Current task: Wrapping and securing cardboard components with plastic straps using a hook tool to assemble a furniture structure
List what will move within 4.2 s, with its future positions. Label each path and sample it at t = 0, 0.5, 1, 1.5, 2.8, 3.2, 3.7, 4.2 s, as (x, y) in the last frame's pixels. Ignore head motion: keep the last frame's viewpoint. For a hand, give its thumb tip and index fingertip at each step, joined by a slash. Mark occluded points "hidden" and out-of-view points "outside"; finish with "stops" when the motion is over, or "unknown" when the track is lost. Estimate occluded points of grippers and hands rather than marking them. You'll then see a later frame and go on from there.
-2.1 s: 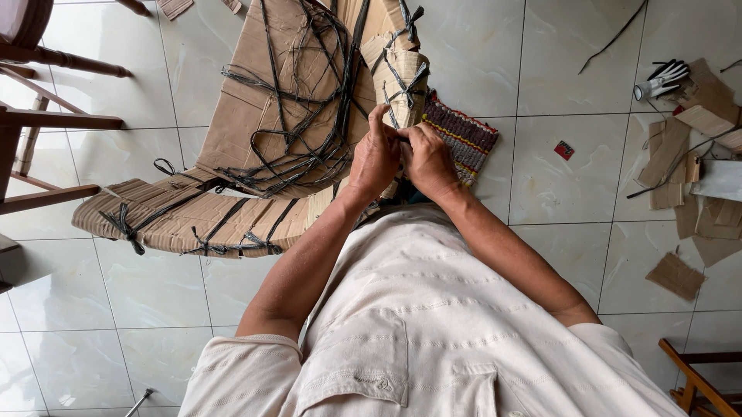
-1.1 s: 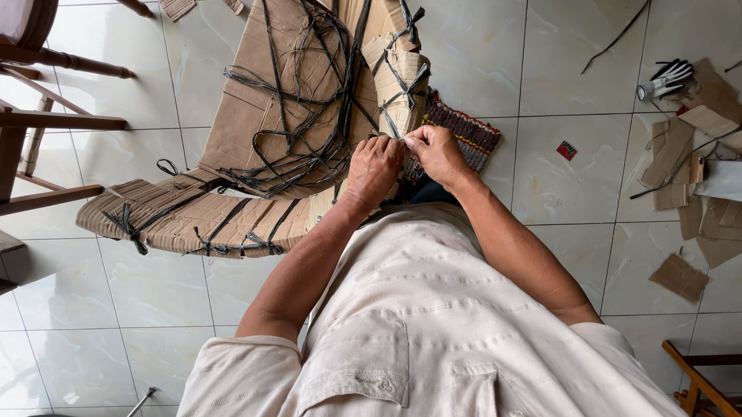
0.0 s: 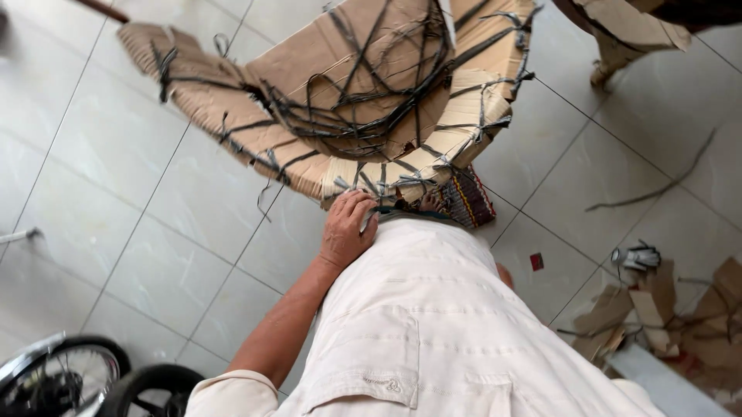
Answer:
black plastic strap: hidden hidden hidden hidden (306, 126) (310, 131) (277, 60) (298, 140)
left hand: (377, 213)/(377, 203) (326, 286)/(324, 284) (255, 330)/(260, 331) (257, 280)/(261, 279) (214, 112)/(176, 114) (212, 110)/(173, 111) (208, 95)/(162, 97) (230, 116)/(243, 117)
right hand: (497, 253)/(495, 255) (502, 214)/(498, 216) (420, 276)/(424, 274) (403, 299)/(407, 298) (308, 130)/(302, 122) (306, 136)/(310, 134) (288, 69)/(288, 52) (345, 142)/(337, 137)

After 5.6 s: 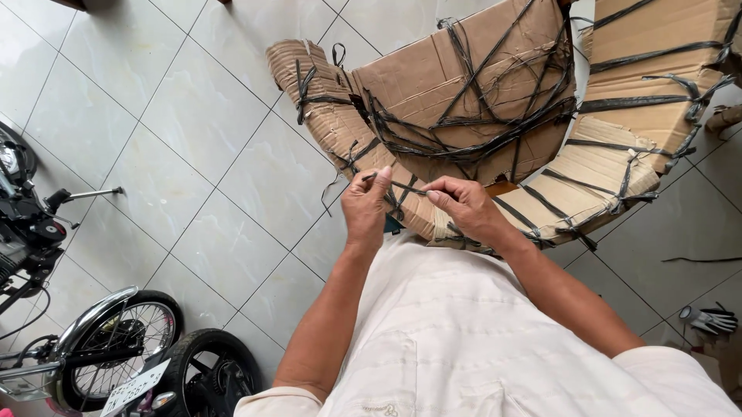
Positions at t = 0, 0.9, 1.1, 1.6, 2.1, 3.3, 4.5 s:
black plastic strap: (406, 186) (423, 108) (399, 104) (388, 110) (378, 116) (331, 105) (313, 98)
left hand: (390, 169)/(390, 174) (321, 243)/(324, 248) (322, 249)/(328, 256) (339, 190)/(346, 190) (366, 118)/(375, 119) (301, 89)/(305, 92) (300, 98)/(306, 100)
right hand: (428, 189)/(419, 190) (433, 112)/(433, 110) (405, 108)/(406, 108) (367, 131)/(372, 130) (395, 133)/(405, 131) (362, 119)/(368, 127) (320, 134)/(314, 142)

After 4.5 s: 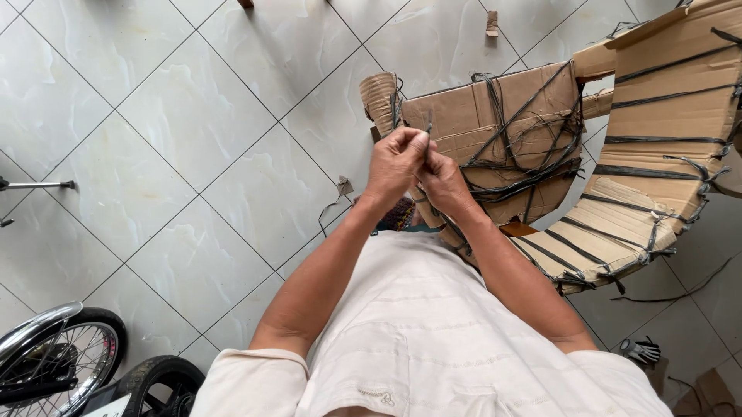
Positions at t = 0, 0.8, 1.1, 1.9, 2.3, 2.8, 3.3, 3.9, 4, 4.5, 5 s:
black plastic strap: (428, 133) (415, 171) (416, 149) (415, 156) (407, 153) (405, 161) (408, 171) (403, 165) (405, 164) (435, 163) (416, 146)
left hand: (427, 133)/(430, 135) (420, 171)/(428, 155) (416, 159)/(420, 164) (410, 149)/(408, 164) (404, 141)/(401, 158) (400, 142)/(398, 153) (412, 180)/(400, 179) (384, 176)/(380, 185) (382, 179)/(381, 185) (419, 164)/(421, 159) (414, 160)/(418, 160)
right hand: (415, 165)/(411, 173) (427, 171)/(417, 169) (422, 159)/(423, 141) (424, 167)/(418, 148) (409, 166)/(409, 147) (407, 176)/(411, 173) (409, 167)/(410, 175) (426, 153)/(430, 157) (429, 156)/(430, 164) (460, 161)/(459, 169) (422, 147)/(412, 143)

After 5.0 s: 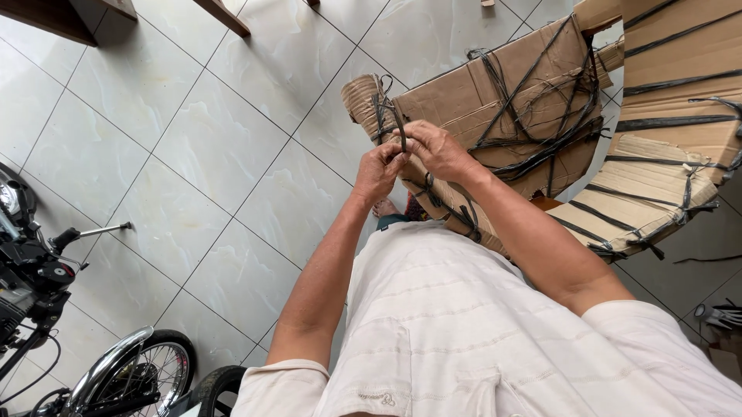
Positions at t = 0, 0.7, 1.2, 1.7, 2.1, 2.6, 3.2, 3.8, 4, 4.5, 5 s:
left hand: (406, 153)/(410, 152) (390, 143)/(392, 146) (397, 156)/(382, 129) (394, 156)/(385, 127) (391, 154)/(383, 126) (388, 156)/(388, 130) (397, 156)/(392, 149) (393, 155)/(391, 151) (392, 154)/(388, 153) (384, 162)/(382, 159) (455, 136)/(444, 135)
right hand: (405, 140)/(396, 138) (401, 155)/(401, 151) (401, 145)/(398, 142) (401, 143)/(394, 140) (397, 148)/(389, 144) (401, 148)/(399, 150) (400, 149)/(397, 150) (399, 149)/(396, 147) (398, 148)/(395, 146) (414, 140)/(417, 142) (443, 170)/(435, 163)

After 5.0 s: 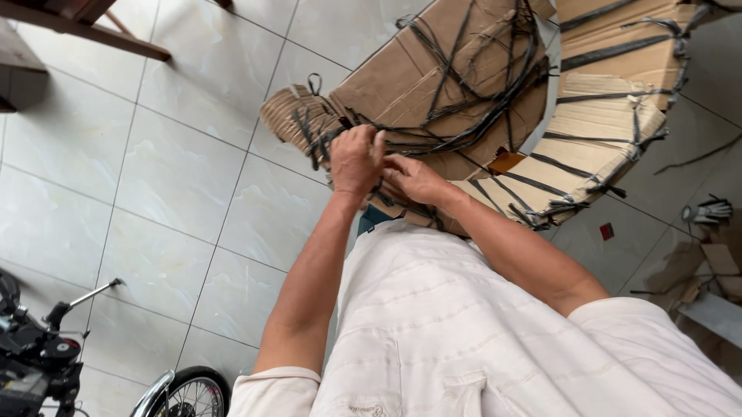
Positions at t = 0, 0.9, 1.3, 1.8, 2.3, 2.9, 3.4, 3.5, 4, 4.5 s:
black plastic strap: (446, 144) (421, 125) (430, 126) (469, 85) (572, 145) (513, 167) (529, 140) (534, 137) (549, 138) (490, 184)
left hand: (384, 134)/(373, 136) (361, 139)/(360, 141) (360, 138)/(360, 139) (367, 145)/(363, 142) (490, 184)/(501, 157) (398, 222)/(393, 232) (393, 222)/(394, 231) (396, 219)/(401, 227) (394, 205)/(384, 192) (454, 168)/(454, 151)
right hand: (382, 170)/(375, 163) (415, 145)/(413, 138) (421, 145)/(423, 142) (473, 92)/(469, 93) (654, 106)/(642, 106) (707, 86)/(703, 86) (723, 25)/(716, 26) (724, 31)/(713, 33) (732, 27)/(715, 37) (507, 190)/(514, 201)

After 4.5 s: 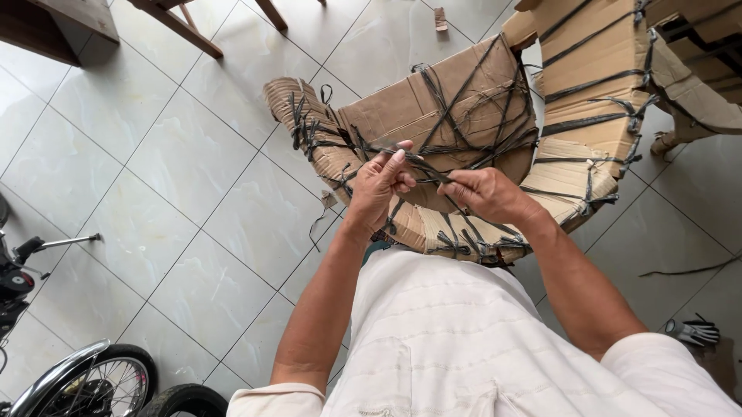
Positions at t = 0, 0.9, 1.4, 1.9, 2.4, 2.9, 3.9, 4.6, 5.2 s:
black plastic strap: (424, 167) (439, 181) (430, 183) (414, 186) (429, 167) (394, 194) (389, 170) (376, 188) (372, 190)
left hand: (402, 154)/(409, 145) (413, 163)/(413, 152) (428, 175)/(427, 180) (368, 176)/(378, 186) (335, 220)/(345, 227) (372, 233)/(366, 227) (316, 228)/(319, 241) (368, 197)/(372, 185) (374, 204)/(384, 200)
right hand: (444, 185)/(450, 200) (463, 192)/(466, 201) (472, 185)/(469, 141) (461, 188)/(459, 195) (457, 152)/(456, 151) (398, 186)/(396, 190) (438, 144)/(442, 157) (388, 192)/(393, 196) (376, 179)/(361, 176)

